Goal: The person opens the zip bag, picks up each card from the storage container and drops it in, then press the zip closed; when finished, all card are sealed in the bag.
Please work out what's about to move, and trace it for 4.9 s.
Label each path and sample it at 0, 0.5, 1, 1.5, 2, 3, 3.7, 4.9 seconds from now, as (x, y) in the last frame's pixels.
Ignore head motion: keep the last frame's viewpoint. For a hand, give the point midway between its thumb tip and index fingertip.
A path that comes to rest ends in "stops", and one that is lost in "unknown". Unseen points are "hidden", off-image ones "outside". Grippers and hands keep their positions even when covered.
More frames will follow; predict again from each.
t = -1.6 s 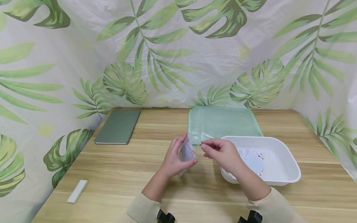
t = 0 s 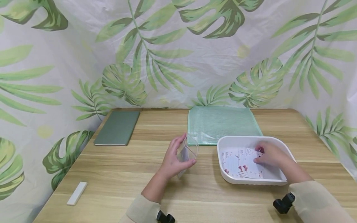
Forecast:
white floral card: (250, 164) (252, 158) (247, 147) (219, 141) (211, 147) (202, 149) (193, 152) hidden
left hand: (184, 146) (182, 145) (186, 151) stops
right hand: (247, 156) (251, 148) (248, 135) (225, 138) (217, 143) (208, 149) (197, 155) (229, 143)

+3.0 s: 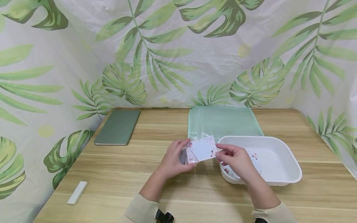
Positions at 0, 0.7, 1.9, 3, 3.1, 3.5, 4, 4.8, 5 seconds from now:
white floral card: (201, 150) (193, 152) hidden hidden hidden hidden hidden hidden hidden
white floral card: hidden (248, 165) (248, 165) (247, 160) (248, 160) (245, 155) (230, 141) (209, 149) (207, 148)
right hand: (208, 149) (197, 155) (230, 143) (244, 152) (244, 150) (244, 145) (238, 138) (218, 147) (215, 147)

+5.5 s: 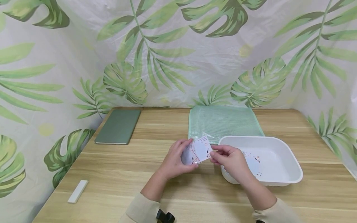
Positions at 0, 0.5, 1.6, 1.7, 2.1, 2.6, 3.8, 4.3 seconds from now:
white floral card: hidden (247, 167) (247, 167) (247, 167) (247, 167) (249, 165) (246, 151) (234, 140)
right hand: (204, 150) (194, 154) (217, 145) (224, 144) (241, 150) (242, 157) (248, 145) (242, 133)

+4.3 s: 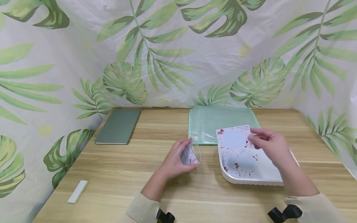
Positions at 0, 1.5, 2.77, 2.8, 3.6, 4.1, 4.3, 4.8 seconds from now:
white floral card: (234, 139) (200, 151) hidden hidden hidden hidden hidden hidden
white floral card: hidden hidden (244, 164) (244, 164) (244, 163) (245, 161) (246, 158) (243, 148)
right hand: (241, 133) (204, 145) (222, 140) (225, 141) (240, 154) (241, 152) (242, 149) (244, 141)

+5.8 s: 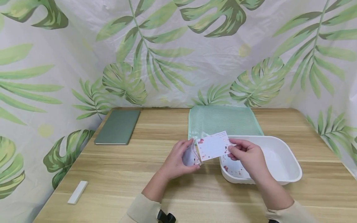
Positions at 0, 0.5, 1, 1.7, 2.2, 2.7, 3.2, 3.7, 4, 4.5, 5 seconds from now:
white floral card: (214, 146) (211, 147) (200, 151) (193, 154) hidden hidden hidden hidden hidden hidden hidden
white floral card: (233, 164) (233, 164) (233, 164) (233, 164) (233, 164) (233, 164) (233, 162) (236, 160) (239, 156) (227, 140) (212, 145)
right hand: (222, 143) (218, 144) (208, 147) (195, 156) (215, 145) (227, 151) (229, 154) (234, 151) (238, 144) (235, 136) (220, 141)

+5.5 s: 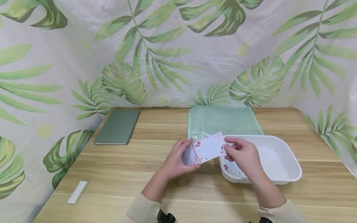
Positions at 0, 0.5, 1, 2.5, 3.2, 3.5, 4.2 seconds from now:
white floral card: (210, 147) (203, 149) (197, 152) hidden hidden hidden hidden
white floral card: (231, 168) (231, 168) (231, 168) (231, 168) (234, 163) (234, 163) (237, 149)
right hand: (217, 142) (210, 145) (202, 152) (228, 152) (229, 156) (231, 155) (238, 141)

